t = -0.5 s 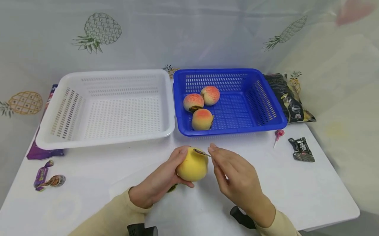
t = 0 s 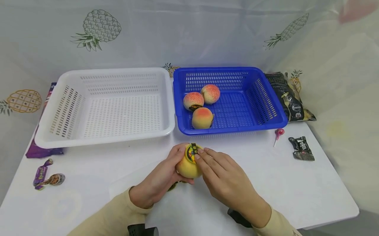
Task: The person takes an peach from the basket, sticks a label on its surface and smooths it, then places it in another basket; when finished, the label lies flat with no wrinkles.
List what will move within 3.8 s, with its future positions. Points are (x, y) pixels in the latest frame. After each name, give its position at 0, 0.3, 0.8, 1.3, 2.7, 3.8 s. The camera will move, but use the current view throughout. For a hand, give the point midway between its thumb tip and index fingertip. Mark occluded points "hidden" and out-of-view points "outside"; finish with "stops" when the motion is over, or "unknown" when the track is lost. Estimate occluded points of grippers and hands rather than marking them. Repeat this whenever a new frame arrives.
yellow-pink peach: (190, 162) (189, 160) (196, 166) (195, 168) (195, 170) (225, 107)
round black and yellow sticker label: (193, 153) (191, 152) (200, 163) (200, 167) (195, 166) (235, 103)
left hand: (188, 147) (188, 145) (196, 155) (200, 166) (194, 157) (232, 106)
right hand: (200, 165) (194, 168) (209, 162) (205, 163) (218, 154) (279, 107)

